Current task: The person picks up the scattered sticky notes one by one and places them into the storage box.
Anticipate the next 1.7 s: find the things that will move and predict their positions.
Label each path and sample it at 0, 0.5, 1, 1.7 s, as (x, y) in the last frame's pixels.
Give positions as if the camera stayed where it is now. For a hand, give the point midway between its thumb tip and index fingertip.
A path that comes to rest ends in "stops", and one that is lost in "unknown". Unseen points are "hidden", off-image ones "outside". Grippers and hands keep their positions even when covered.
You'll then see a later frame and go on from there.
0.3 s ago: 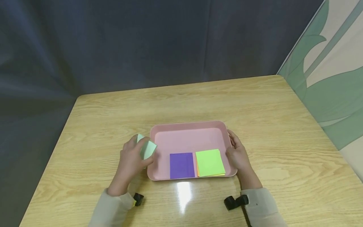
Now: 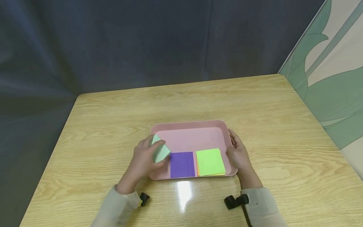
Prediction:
mint green sticky note pad: (161, 149) (175, 159) (177, 160) (183, 162)
left hand: (169, 152) (183, 165) (186, 165) (192, 165)

